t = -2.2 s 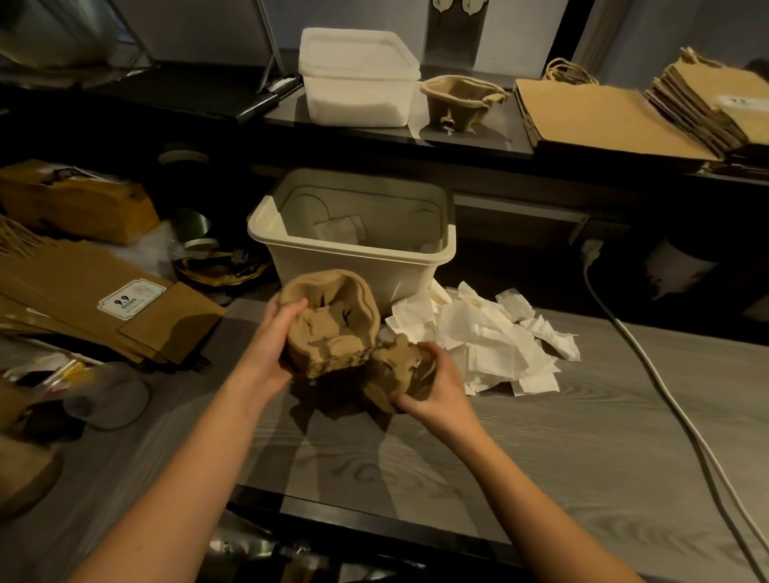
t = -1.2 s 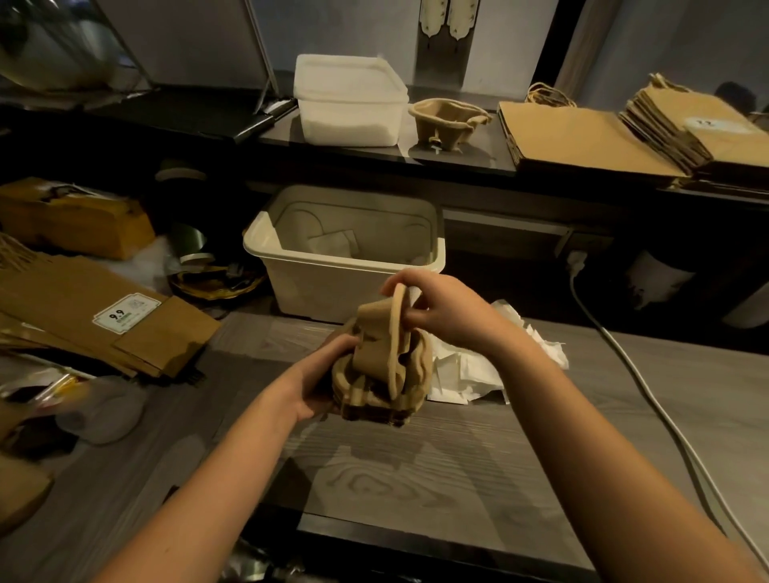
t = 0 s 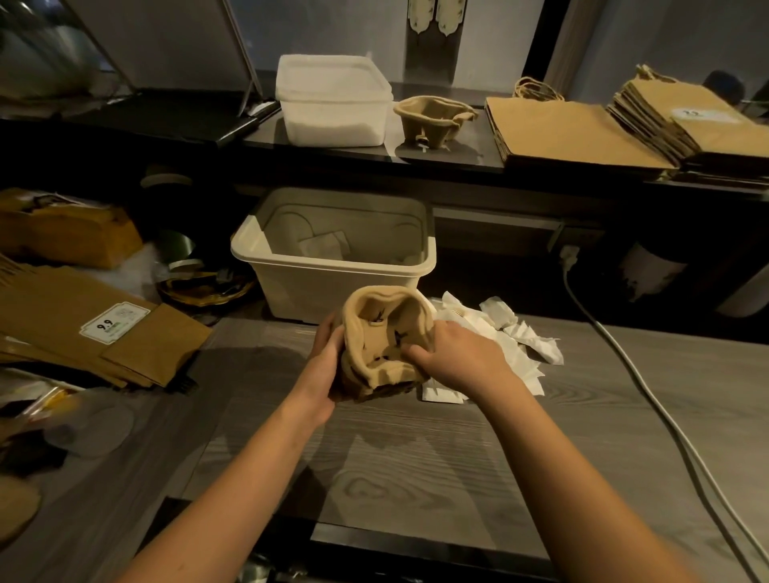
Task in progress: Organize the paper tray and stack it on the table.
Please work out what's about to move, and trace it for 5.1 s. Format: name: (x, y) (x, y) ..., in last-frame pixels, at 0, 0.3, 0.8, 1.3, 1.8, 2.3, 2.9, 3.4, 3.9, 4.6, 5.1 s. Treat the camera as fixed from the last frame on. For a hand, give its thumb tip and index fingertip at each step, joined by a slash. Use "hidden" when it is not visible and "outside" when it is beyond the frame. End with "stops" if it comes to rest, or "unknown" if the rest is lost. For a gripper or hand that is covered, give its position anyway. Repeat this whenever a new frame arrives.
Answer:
stack of brown pulp cup trays: (384, 349) (388, 348) (390, 380) (415, 296) (456, 150) (465, 61) (439, 66) (438, 72) (436, 84) stops
left hand: (344, 318)/(353, 308) (334, 310)/(375, 322) (365, 344)/(369, 341) (390, 267)/(390, 260) (434, 118)/(422, 124) (440, 46)/(443, 34) (436, 41)/(426, 32) (432, 46)/(400, 32) (436, 77)/(435, 63) (446, 74)/(425, 60) (470, 94)/(450, 76)
right hand: (405, 339)/(427, 336) (414, 315)/(404, 312) (405, 351)/(414, 337) (452, 252)/(430, 272) (505, 86)/(481, 124) (491, 8)/(491, 35) (452, 17)/(451, 47) (454, 34)/(449, 68) (457, 48)/(459, 69) (470, 20)/(466, 29) (496, 48)/(491, 55)

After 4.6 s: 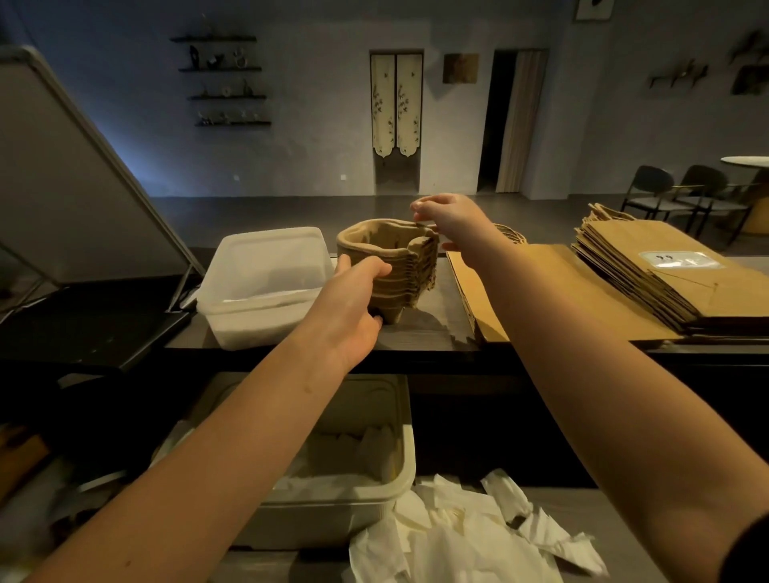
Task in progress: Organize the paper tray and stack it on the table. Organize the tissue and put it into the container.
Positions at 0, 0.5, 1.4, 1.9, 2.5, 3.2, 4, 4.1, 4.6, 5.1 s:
translucent white plastic container: (263, 286) (263, 286) (263, 286) (262, 287) (212, 402) outside outside outside outside outside
left hand: (393, 272)/(370, 249) (421, 316)/(396, 280) (263, 323)/(254, 276) (244, 314)/(246, 309) (119, 494)/(127, 472) outside outside outside outside outside
right hand: (414, 202)/(412, 205) (446, 242)/(441, 245) (289, 293)/(282, 266) (290, 298)/(272, 282) (252, 316)/(250, 290) (386, 461)/(380, 433) outside outside outside outside

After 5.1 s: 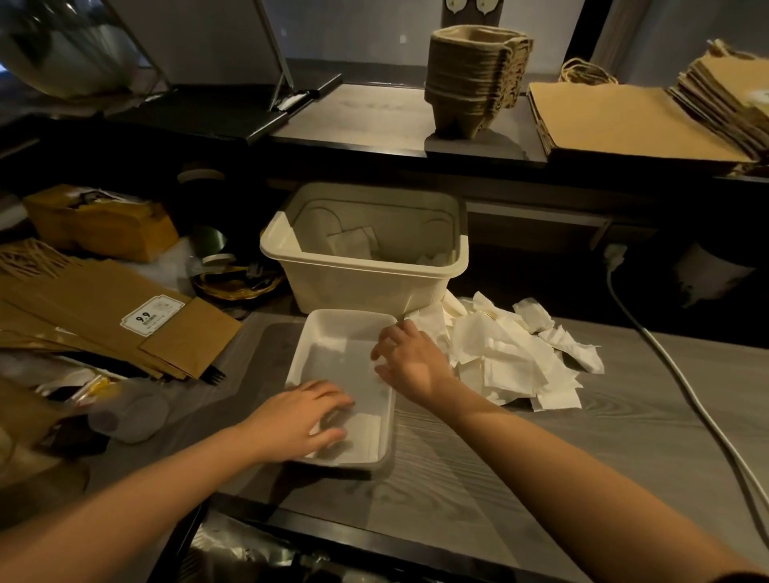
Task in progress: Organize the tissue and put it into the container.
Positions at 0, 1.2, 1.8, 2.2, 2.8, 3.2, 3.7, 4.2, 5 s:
pile of white tissues: (505, 350) (505, 350) (494, 353) (492, 356) (490, 391) (497, 413) stops
left hand: (358, 431)/(359, 397) (367, 377)/(371, 357) (480, 336)/(468, 302) (497, 352)/(490, 306) (492, 394)/(496, 354) (489, 429)/(494, 385) (492, 392)/(491, 346) (503, 401)/(505, 357) (504, 396)/(509, 371)
right hand: (375, 359)/(371, 347) (386, 362)/(385, 363) (512, 348)/(526, 321) (501, 324)/(511, 293) (495, 377)/(493, 333) (508, 401)/(502, 352) (511, 374)/(510, 350) (510, 372)/(507, 357) (510, 384)/(504, 366)

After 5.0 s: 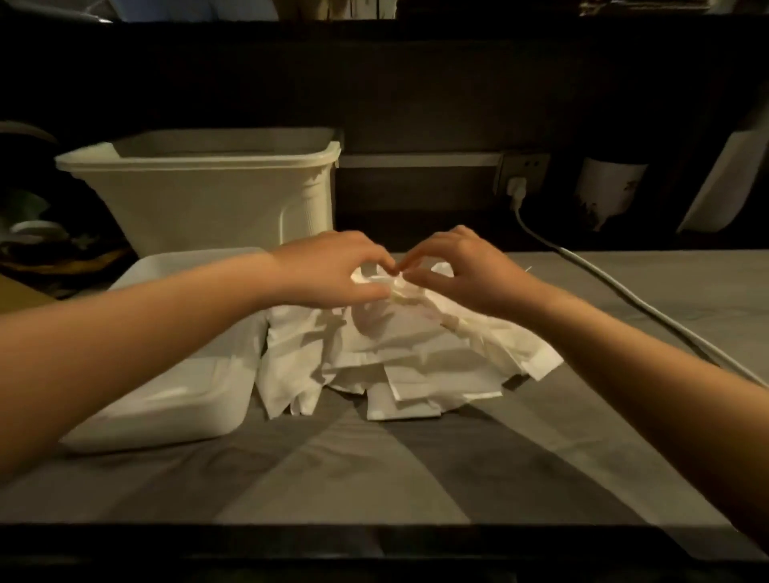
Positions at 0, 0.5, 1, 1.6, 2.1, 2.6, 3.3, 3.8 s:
folded white tissue: hidden hidden (418, 326) (481, 265) (497, 295) (487, 286) (499, 273) (469, 300)
bunch of white tissues: hidden hidden hidden hidden hidden (405, 297) (377, 248) (396, 313)
left hand: (396, 288)/(403, 269) (401, 330)/(408, 299) (400, 282)/(416, 271) (425, 333)/(418, 289) (408, 364)/(419, 301) (383, 292)/(399, 284) (361, 226)/(364, 234) (380, 279)/(377, 259)
right hand: (400, 270)/(394, 261) (421, 348)/(392, 302) (411, 290)/(407, 298) (501, 230)/(485, 245) (496, 240)/(479, 258) (492, 227)/(469, 250) (518, 220)/(494, 233) (470, 244)/(451, 272)

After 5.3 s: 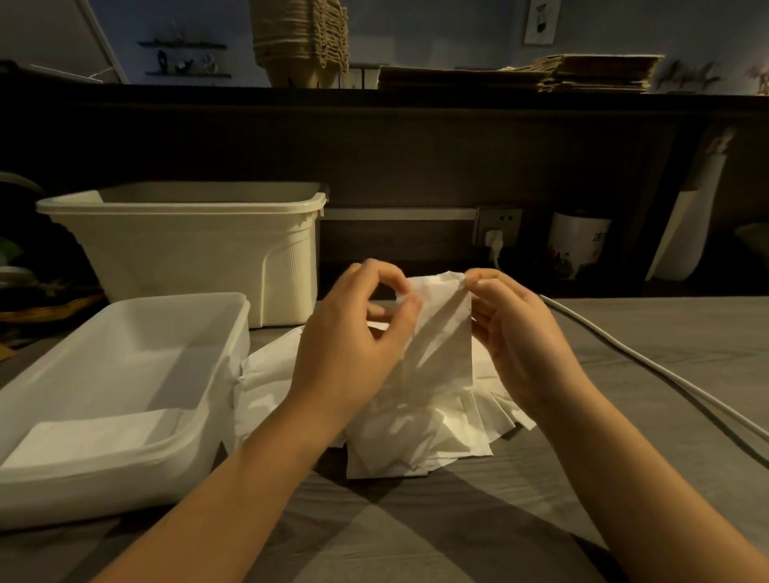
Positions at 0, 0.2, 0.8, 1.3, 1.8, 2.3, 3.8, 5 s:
folded white tissue: (433, 337) (413, 344) (411, 342) (417, 339) (423, 337) (425, 337) (421, 324) (500, 282)
bunch of white tissues: hidden hidden hidden hidden hidden hidden (380, 370) (351, 279)
left hand: (432, 295)/(418, 288) (405, 283)/(391, 257) (399, 289)/(411, 283) (403, 289)/(415, 284) (412, 303)/(423, 300) (411, 299)/(411, 273) (402, 277)/(400, 260) (355, 264)/(367, 262)
right hand: (460, 284)/(448, 290) (440, 291)/(436, 302) (436, 282)/(434, 309) (441, 274)/(447, 283) (463, 277)/(442, 299) (425, 303)/(439, 245) (411, 320)/(407, 308) (497, 262)/(496, 249)

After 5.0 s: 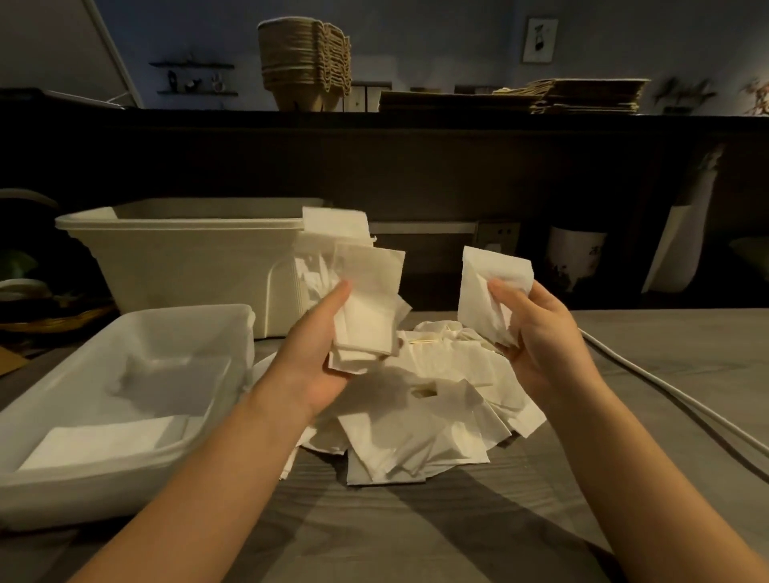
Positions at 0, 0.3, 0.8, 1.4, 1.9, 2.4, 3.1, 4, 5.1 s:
folded white tissue: (494, 295) (478, 299) (431, 335) (436, 328) (446, 329) (491, 307) (407, 366) (429, 362) (459, 327)
bunch of white tissues: (352, 292) (374, 320) (381, 307) (377, 321) (389, 318) (383, 330) (365, 301) (384, 305) (409, 378)
left hand: (356, 278)/(367, 276) (379, 299)/(402, 303) (402, 309)/(438, 322) (376, 299)/(429, 313) (403, 307)/(441, 313) (380, 298)/(411, 314) (374, 300)/(407, 317) (398, 323)/(421, 320) (430, 347)/(441, 333)
right hand: (491, 276)/(490, 264) (478, 276)/(466, 272) (424, 312)/(424, 303) (442, 300)/(438, 287) (430, 310)/(426, 296) (476, 278)/(476, 282) (399, 343)/(389, 332) (416, 328)/(412, 311) (457, 299)/(453, 284)

